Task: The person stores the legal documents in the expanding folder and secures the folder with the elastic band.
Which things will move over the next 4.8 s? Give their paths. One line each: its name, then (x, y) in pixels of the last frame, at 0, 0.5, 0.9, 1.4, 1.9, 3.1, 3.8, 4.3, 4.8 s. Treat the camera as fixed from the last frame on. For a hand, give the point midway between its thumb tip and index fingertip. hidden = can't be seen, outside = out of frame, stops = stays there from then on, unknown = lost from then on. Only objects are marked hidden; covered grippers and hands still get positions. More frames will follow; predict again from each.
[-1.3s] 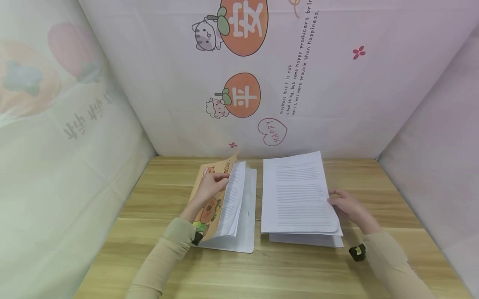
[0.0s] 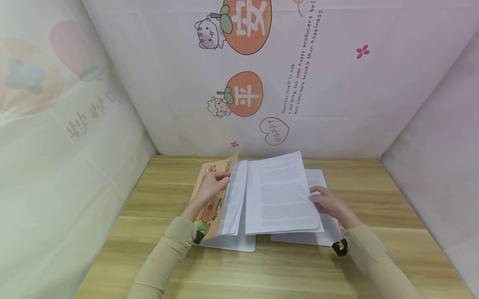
bundle of printed white documents: (279, 195) (274, 194) (270, 195) (267, 198) (265, 197) (261, 195) (258, 193) (254, 193) (251, 193)
right hand: (313, 198) (309, 196) (304, 196) (302, 201) (301, 200) (295, 193) (292, 189) (287, 189) (282, 188)

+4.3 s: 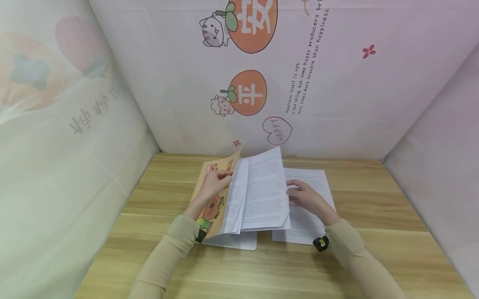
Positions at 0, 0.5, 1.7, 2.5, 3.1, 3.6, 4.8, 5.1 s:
bundle of printed white documents: (257, 193) (254, 193) (250, 195) (247, 196) (246, 197) (245, 197) (243, 198) hidden
right hand: (289, 189) (285, 188) (272, 189) (265, 190) (263, 187) (258, 189) (252, 192) (257, 192)

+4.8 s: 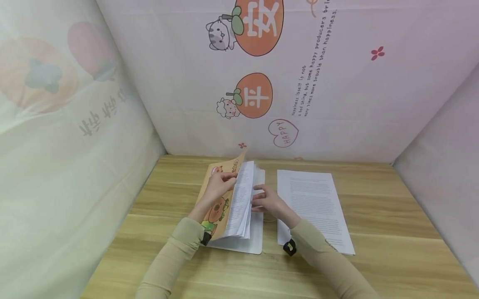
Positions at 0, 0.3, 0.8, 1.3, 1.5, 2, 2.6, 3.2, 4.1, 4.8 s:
right hand: (257, 195) (263, 195) (277, 196) (295, 198) (305, 198) (330, 204) (342, 208) (345, 211) (342, 215) (341, 216)

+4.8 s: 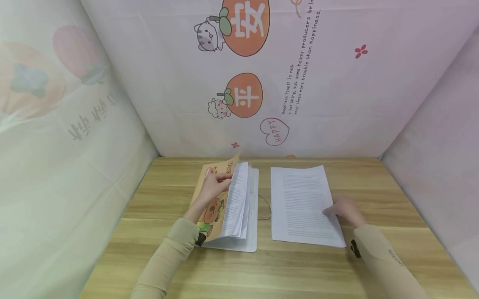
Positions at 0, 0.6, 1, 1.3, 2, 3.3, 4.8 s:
bundle of printed white documents: (304, 204) (303, 204) (302, 205) (304, 204) (306, 199) (298, 195) (281, 197)
right hand: (332, 211) (333, 209) (337, 205) (340, 202) (343, 201) (331, 201) (314, 204)

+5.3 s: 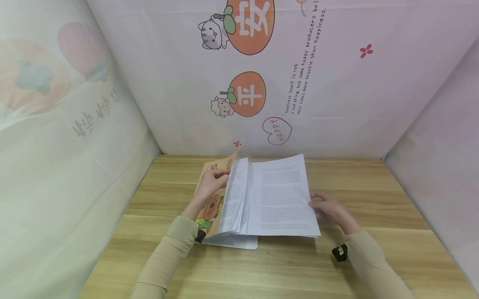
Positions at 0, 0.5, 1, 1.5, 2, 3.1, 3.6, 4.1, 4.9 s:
bundle of printed white documents: (278, 197) (276, 197) (271, 197) (270, 196) (267, 195) (260, 198) (256, 199) (252, 199) (250, 200)
right hand: (313, 203) (310, 201) (304, 199) (303, 199) (300, 198) (291, 196) (283, 197) (274, 197) (264, 197)

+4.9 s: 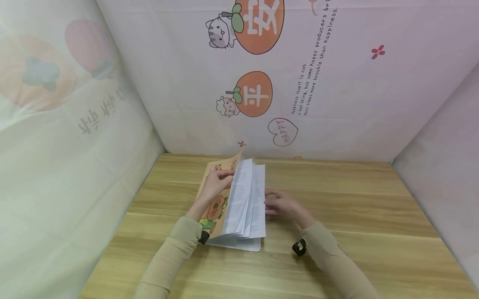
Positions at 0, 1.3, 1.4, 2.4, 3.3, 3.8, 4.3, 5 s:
orange cartoon expanding folder: (228, 203) (228, 204) (228, 204) (229, 204) (230, 203) (231, 203) (239, 203) (253, 209)
left hand: (238, 174) (238, 175) (238, 175) (250, 182) (254, 194) (241, 200) (250, 202) (266, 207)
right hand: (269, 199) (260, 201) (260, 201) (279, 201) (284, 204) (280, 207) (277, 203) (282, 204)

